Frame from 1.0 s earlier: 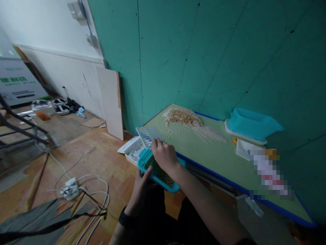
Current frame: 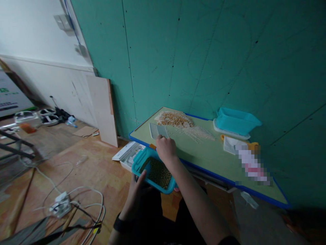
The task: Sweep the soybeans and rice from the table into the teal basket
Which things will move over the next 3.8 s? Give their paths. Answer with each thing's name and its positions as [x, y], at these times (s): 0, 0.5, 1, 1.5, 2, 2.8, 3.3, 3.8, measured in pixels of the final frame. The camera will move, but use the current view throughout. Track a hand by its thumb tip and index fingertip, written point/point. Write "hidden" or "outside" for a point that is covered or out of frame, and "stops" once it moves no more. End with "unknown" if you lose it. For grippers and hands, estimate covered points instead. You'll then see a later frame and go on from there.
white slotted plastic divider: [159, 132] [172, 129] [190, 130] [200, 130] [201, 129] [183, 132] [175, 121] [164, 116]
right hand: [162, 140]/[161, 140] [179, 141]/[177, 141] [197, 140]/[198, 140] [206, 135]/[207, 135] [208, 132]/[207, 130] [190, 137]/[190, 137] [179, 125]/[180, 124] [167, 120]/[169, 117]

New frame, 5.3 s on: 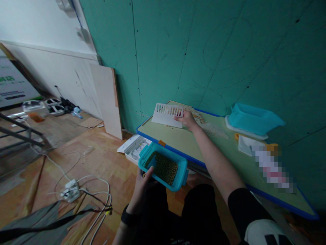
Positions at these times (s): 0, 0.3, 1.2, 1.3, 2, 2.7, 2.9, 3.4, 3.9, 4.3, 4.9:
white slotted plastic divider: [168, 115] [168, 116] [171, 126] [171, 131] [171, 140] [157, 124] [160, 123] [168, 123] [186, 132] [204, 130] [171, 125]
left hand: [152, 165]/[148, 161] [152, 165]/[148, 161] [151, 160]/[148, 156] [151, 159]/[148, 157] [152, 161]/[149, 157] [154, 164]/[154, 160] [153, 164]/[154, 160] [156, 164]/[154, 159] [156, 163]/[151, 159] stops
right hand: [172, 118]/[174, 116] [172, 120]/[174, 117] [177, 130]/[178, 131] [179, 135]/[178, 135] [180, 150]/[176, 146] [156, 132]/[156, 130] [157, 131]/[156, 133] [164, 132]/[162, 134] [193, 143]/[189, 137] [212, 141]/[212, 143] [176, 134]/[174, 129]

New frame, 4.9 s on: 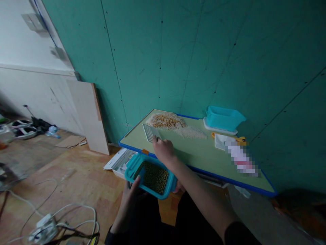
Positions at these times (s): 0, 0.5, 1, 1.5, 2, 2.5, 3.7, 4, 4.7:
white slotted plastic divider: [151, 133] [164, 135] [186, 133] [183, 128] [178, 127] [176, 124] [165, 122] [163, 120] [159, 121]
left hand: [140, 174]/[135, 170] [140, 174]/[135, 171] [139, 175]/[134, 171] [139, 174]/[135, 172] [139, 174]/[135, 171] [132, 171]/[131, 169] [135, 171]/[132, 168] stops
right hand: [157, 141]/[155, 137] [172, 144]/[169, 139] [190, 142]/[193, 146] [185, 132]/[186, 134] [180, 130]/[182, 131] [179, 127]/[179, 126] [169, 124]/[170, 122] [167, 123]/[168, 121] [163, 124]/[163, 120]

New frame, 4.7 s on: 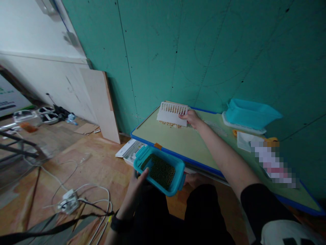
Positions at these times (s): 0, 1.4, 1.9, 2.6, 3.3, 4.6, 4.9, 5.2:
teal plastic basket: [159, 170] [160, 170] [160, 171] [159, 171] [160, 170] [167, 172] [165, 170] [163, 168]
white slotted plastic divider: [173, 114] [170, 118] [170, 121] [165, 117] [173, 123] [205, 144] [195, 142] [189, 142]
left hand: [149, 167]/[146, 162] [149, 167]/[146, 162] [148, 167]/[145, 162] [147, 167]/[145, 161] [147, 167]/[145, 161] [156, 169]/[151, 162] [154, 167]/[149, 160] [152, 165]/[148, 158]
right hand: [177, 117]/[177, 113] [175, 120]/[176, 118] [176, 124]/[177, 121] [170, 120]/[172, 118] [179, 127]/[180, 125] [213, 150]/[212, 150] [203, 149]/[202, 150] [196, 148]/[196, 149]

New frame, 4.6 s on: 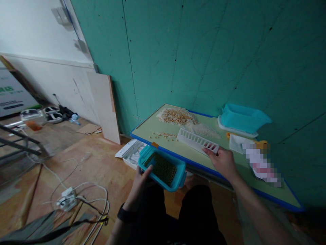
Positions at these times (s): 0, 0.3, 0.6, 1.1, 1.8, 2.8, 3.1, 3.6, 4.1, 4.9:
teal plastic basket: [162, 168] [160, 166] [159, 165] [158, 164] [150, 163] stops
white slotted plastic divider: [197, 143] [188, 141] [182, 141] [183, 146] [167, 136] [169, 132] [166, 132] [166, 132] [167, 135] [177, 136]
left hand: [152, 165]/[148, 159] [150, 163]/[146, 157] [149, 160]/[145, 156] [147, 160]/[145, 156] [137, 158]/[138, 156] [137, 157]/[139, 154] stops
right hand: [204, 148]/[204, 150] [195, 147]/[195, 149] [189, 146]/[189, 148] [189, 153]/[188, 153] [173, 141]/[173, 141] [175, 136]/[175, 136] [172, 136]/[172, 136] [171, 136]/[172, 136] [174, 139]/[174, 139] [182, 143]/[181, 141]

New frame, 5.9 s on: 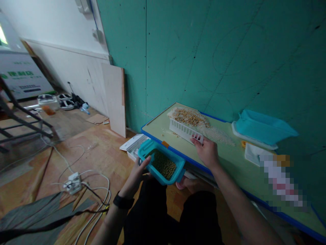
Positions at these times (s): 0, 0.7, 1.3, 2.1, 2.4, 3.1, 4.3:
teal plastic basket: [161, 163] [162, 163] [161, 163] [161, 161] [161, 161] [164, 164] [176, 180]
white slotted plastic divider: [186, 132] [183, 134] [178, 133] [179, 131] [176, 134] [191, 134] [209, 131]
left hand: [151, 156]/[150, 152] [150, 156]/[150, 152] [150, 156]/[150, 152] [150, 154]/[149, 151] [149, 153]/[148, 150] [152, 156]/[151, 153] [163, 170]/[160, 165]
right hand: [192, 137]/[191, 139] [189, 140]/[188, 141] [184, 139]/[183, 141] [185, 137]/[185, 139] [182, 139]/[181, 139] [194, 144]/[194, 149] [216, 134]/[217, 133]

